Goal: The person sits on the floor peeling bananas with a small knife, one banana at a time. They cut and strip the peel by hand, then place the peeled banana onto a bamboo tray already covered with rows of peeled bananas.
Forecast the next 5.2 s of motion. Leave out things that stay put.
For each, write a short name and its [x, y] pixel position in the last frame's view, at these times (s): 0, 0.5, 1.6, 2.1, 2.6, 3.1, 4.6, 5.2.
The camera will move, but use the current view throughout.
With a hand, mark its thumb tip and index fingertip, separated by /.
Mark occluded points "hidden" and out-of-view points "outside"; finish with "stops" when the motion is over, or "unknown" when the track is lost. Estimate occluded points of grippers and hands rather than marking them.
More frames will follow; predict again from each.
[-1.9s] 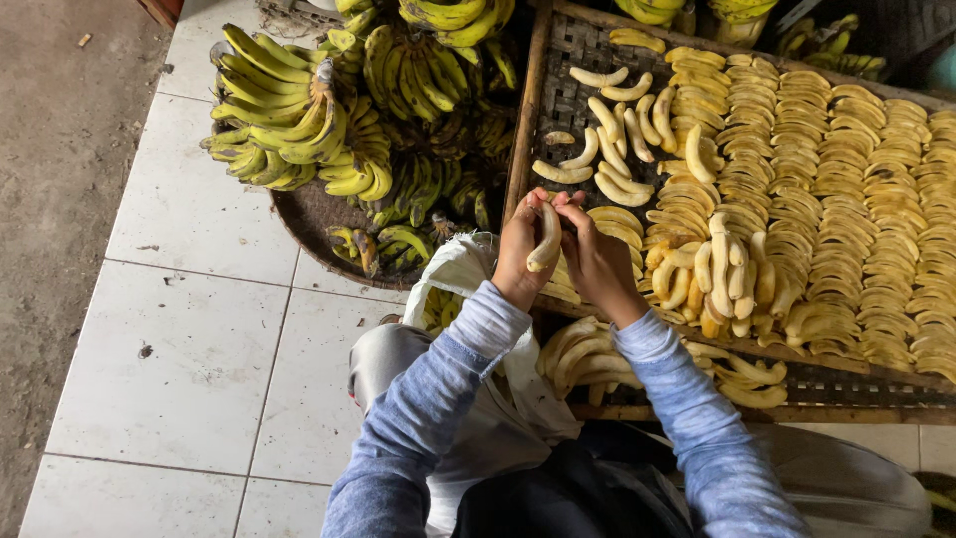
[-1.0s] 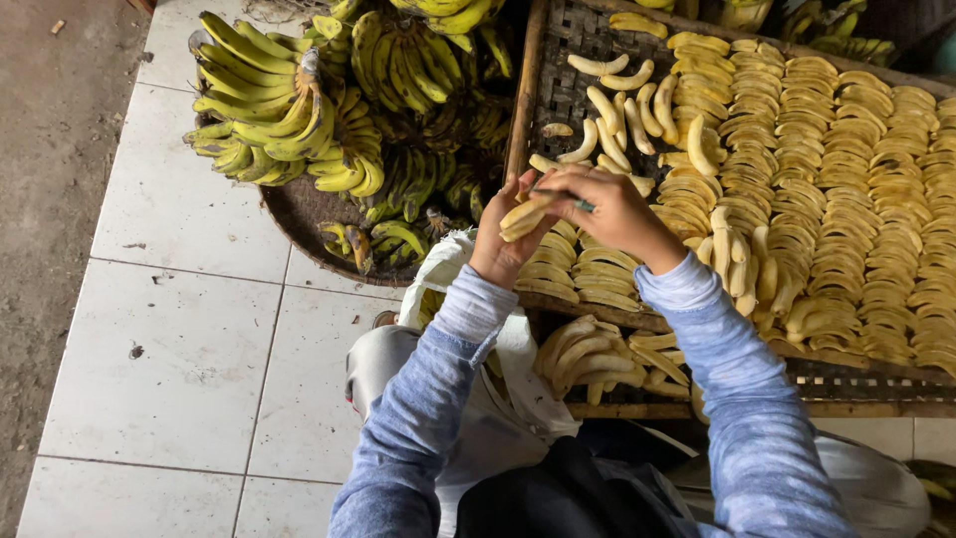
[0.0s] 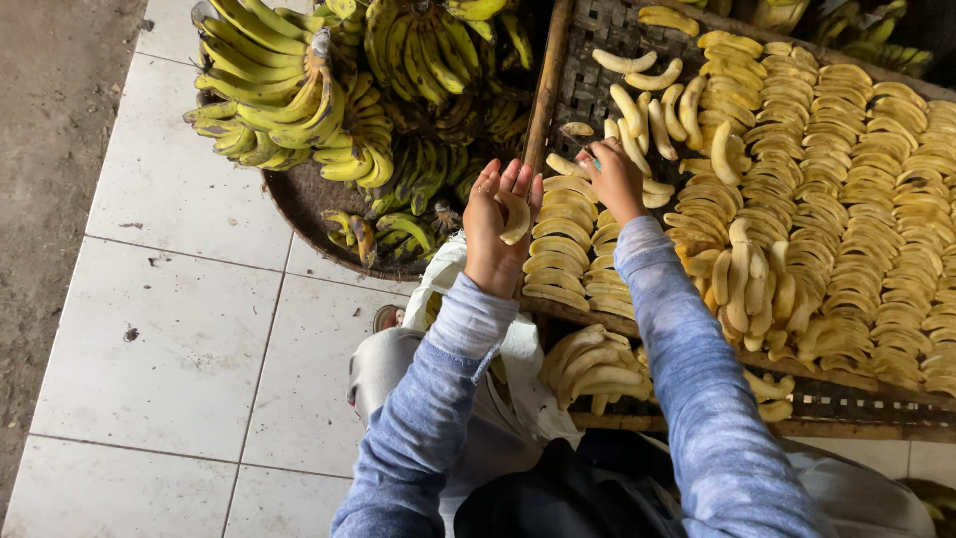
small knife with teal handle: [593, 161] [556, 148] [585, 161] [585, 157] [604, 137] [614, 180] hidden hidden
peeled banana: [515, 218] [518, 217] [556, 172] [561, 169] [569, 163] stops
peeled banana: [565, 166] [565, 154] [603, 137] [603, 137] [589, 148] [569, 178] [545, 212] [554, 216]
left hand: [490, 175]/[495, 161] [494, 171]/[501, 161] [498, 171]/[498, 167] [497, 180]/[496, 175] [499, 182]/[500, 175] [522, 157]/[523, 144] [509, 154]/[526, 158] [528, 160]/[549, 166]
right hand: [575, 155]/[578, 150] [546, 161]/[561, 138] [554, 165]/[548, 164] [560, 154]/[563, 148] [583, 124]/[625, 106] [583, 174]/[580, 171] [570, 262]/[576, 223] [571, 227]/[574, 189]

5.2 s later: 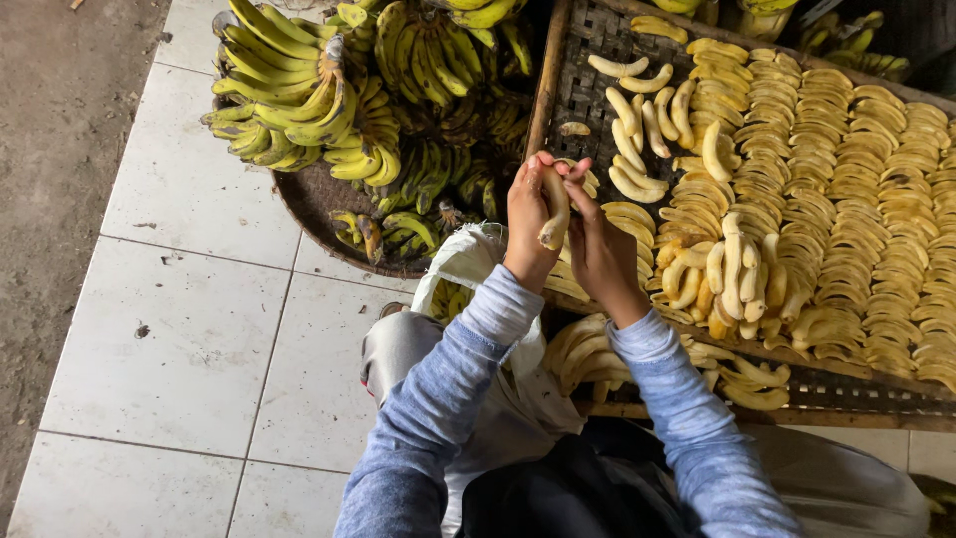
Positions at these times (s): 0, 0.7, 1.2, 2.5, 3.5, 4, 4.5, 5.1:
small knife with teal handle: hidden [591, 181] [580, 196] [579, 142] [630, 296] [645, 286] [593, 129] [661, 129]
peeled banana: [556, 209] [565, 210] [540, 208] [522, 187] [537, 189] [593, 237] [572, 138] [569, 139]
small brownish banana scrap: [574, 129] [574, 129] [574, 129] [573, 135] [600, 292] hidden hidden hidden
left hand: [530, 157]/[549, 162] [550, 161]/[582, 150] [533, 156]/[563, 141] [499, 175]/[487, 165] [513, 175]/[513, 161] [576, 211]/[591, 205] [498, 163]/[486, 155] [487, 178]/[481, 166]
right hand: [572, 219]/[575, 181] [589, 187]/[600, 156] [557, 212]/[556, 187] [562, 147]/[568, 145] [612, 304]/[620, 298] [624, 281]/[619, 272] [555, 130]/[554, 128] [631, 129]/[635, 130]

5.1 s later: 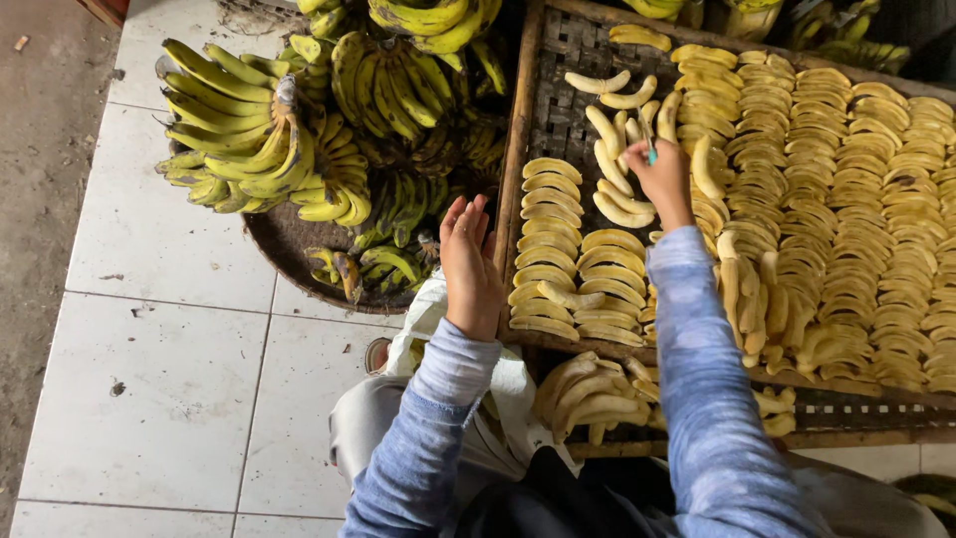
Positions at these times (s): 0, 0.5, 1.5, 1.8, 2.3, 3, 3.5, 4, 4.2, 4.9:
small knife with teal handle: [648, 143] [605, 209] [573, 311] [576, 312] hidden hidden [582, 264] [579, 129] [570, 130] [634, 208]
peeled banana: [620, 215] [619, 207] [590, 322] [594, 322] [583, 332] [582, 319] [550, 345] [492, 251] [497, 251] [507, 253]
left hand: [467, 212]/[461, 197] [501, 212]/[507, 203] [505, 206]/[521, 206] [516, 207]/[533, 209] [530, 219]/[547, 224] [556, 235]/[577, 233] [549, 209]/[580, 189] [461, 213]/[473, 193] [465, 217]/[480, 197] [471, 217]/[487, 202]
right hand: [617, 145]/[621, 145] [592, 205]/[613, 193] [580, 333]/[573, 292] [576, 336]/[582, 294] [575, 311]/[583, 273] [587, 267]/[596, 240] [573, 284]/[562, 240] [547, 141]/[548, 135] [542, 138]/[542, 136] [607, 214]/[607, 209]

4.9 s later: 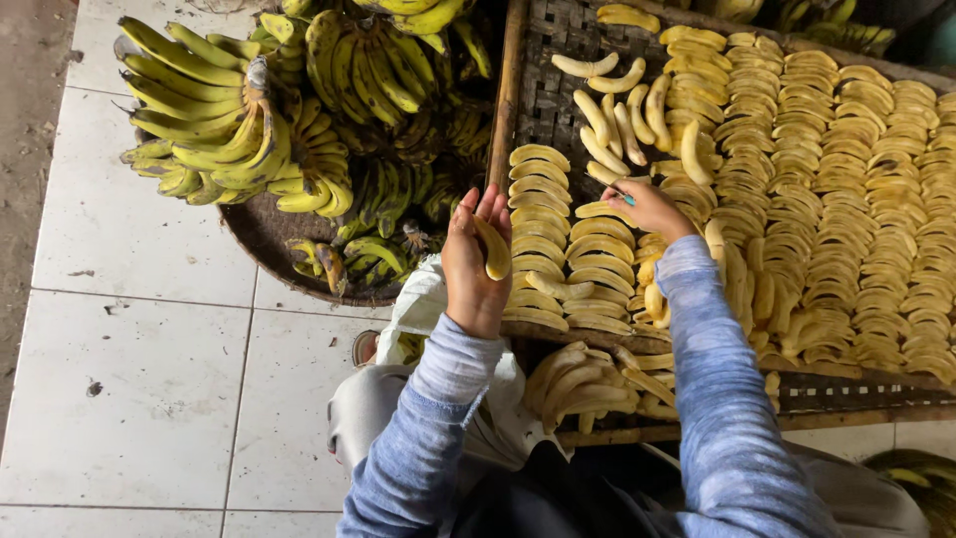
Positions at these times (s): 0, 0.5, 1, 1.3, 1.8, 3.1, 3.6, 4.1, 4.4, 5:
small knife with teal handle: [621, 194] [626, 293] [638, 380] [631, 353] [532, 277] hidden hidden [575, 275] [614, 204] [597, 189]
peeled banana: [494, 247] [545, 292] [583, 363] [582, 366] hidden hidden hidden hidden hidden hidden
peeled banana: [559, 288] [559, 288] [559, 288] [559, 288] [542, 277] [561, 305] [568, 310] [564, 302] [547, 258] [519, 253]
left hand: [457, 207]/[473, 190] [523, 247]/[536, 253] [601, 346]/[607, 323] [571, 344]/[584, 307] [501, 237]/[482, 220] [524, 227]/[539, 233] [547, 242]/[578, 242] [558, 208]/[587, 194] [521, 202]/[542, 190] [480, 208]/[501, 195]
right hand: [595, 201]/[595, 195] [603, 281]/[597, 275] [622, 364]/[621, 361] [620, 345]/[627, 336] [537, 285]/[538, 255] [566, 317]/[572, 281] [580, 279]/[588, 252] [577, 291]/[564, 262] [590, 222]/[585, 195] [566, 200]/[567, 192]

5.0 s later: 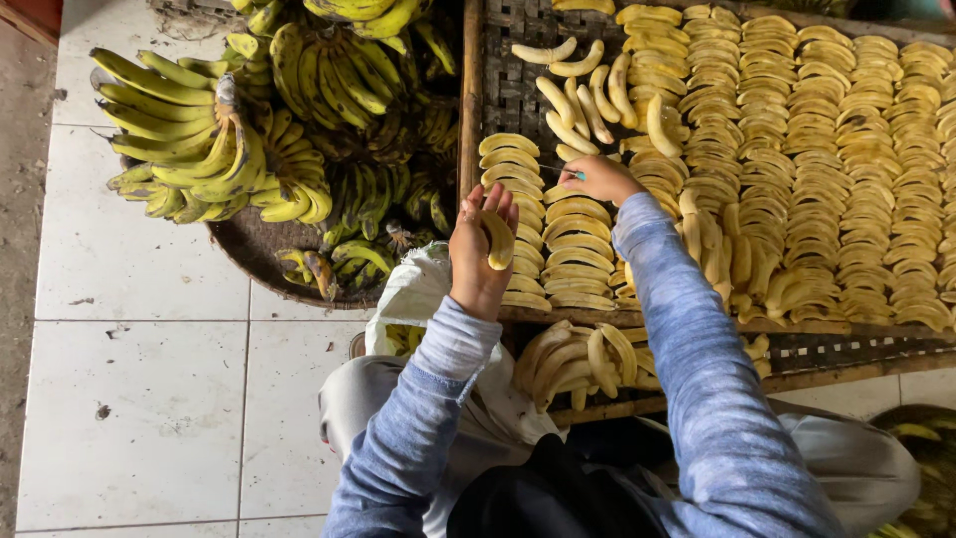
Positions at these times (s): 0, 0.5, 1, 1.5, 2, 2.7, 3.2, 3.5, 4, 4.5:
small knife with teal handle: [575, 173] [568, 209] [592, 161] [575, 164] [608, 156] [641, 210] [579, 349] [598, 354] [708, 359] [699, 357]
peeled banana: [499, 239] [511, 242] [573, 169] [571, 180] stops
peeled banana: [571, 152] [571, 152] [571, 152] [571, 152] [581, 159] [598, 198] [546, 296] [531, 344] [643, 323] hidden
left hand: [462, 203]/[482, 188] [485, 211]/[485, 202] [516, 215]/[496, 207] [507, 215]/[491, 208] [502, 217]/[488, 210] [537, 225]/[541, 223] [522, 247]/[532, 226] [510, 299]/[508, 280] [646, 331]/[674, 298] [666, 331]/[705, 293]
right hand: [546, 187]/[546, 179] [546, 200]/[540, 221] [565, 165]/[568, 154] [550, 176]/[555, 170] [583, 165]/[591, 140] [619, 205]/[618, 191] [568, 334]/[559, 327] [581, 343]/[579, 329] [709, 334]/[713, 326] [700, 323]/[709, 320]

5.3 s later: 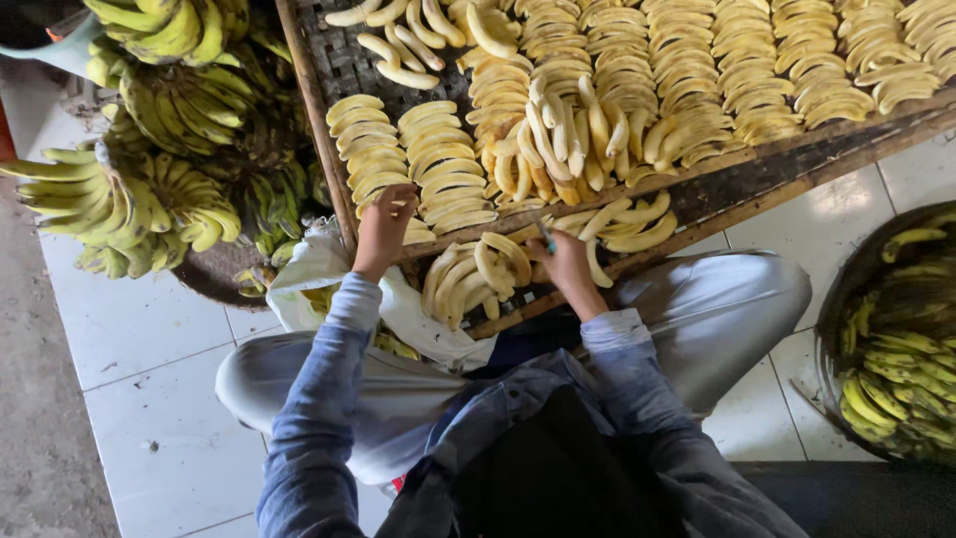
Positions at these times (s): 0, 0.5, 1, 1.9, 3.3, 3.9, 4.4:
small knife with teal handle: [548, 241] [606, 148] [636, 254] [442, 272] hidden hidden [417, 220]
long peeled banana: [595, 112] [603, 115] [601, 178] [441, 224] [459, 224] [473, 225] [429, 202]
left hand: [417, 200]/[415, 184] [436, 185]/[440, 175] [505, 207]/[523, 204] [403, 173]/[417, 157] [417, 181]/[429, 164] [437, 178]/[456, 159] [418, 156]/[449, 143]
right hand: [526, 239]/[534, 232] [577, 136]/[601, 147] [626, 195]/[601, 208] [463, 301]/[442, 269] [456, 234]/[441, 198] [469, 189]/[453, 157] [424, 231]/[398, 210]

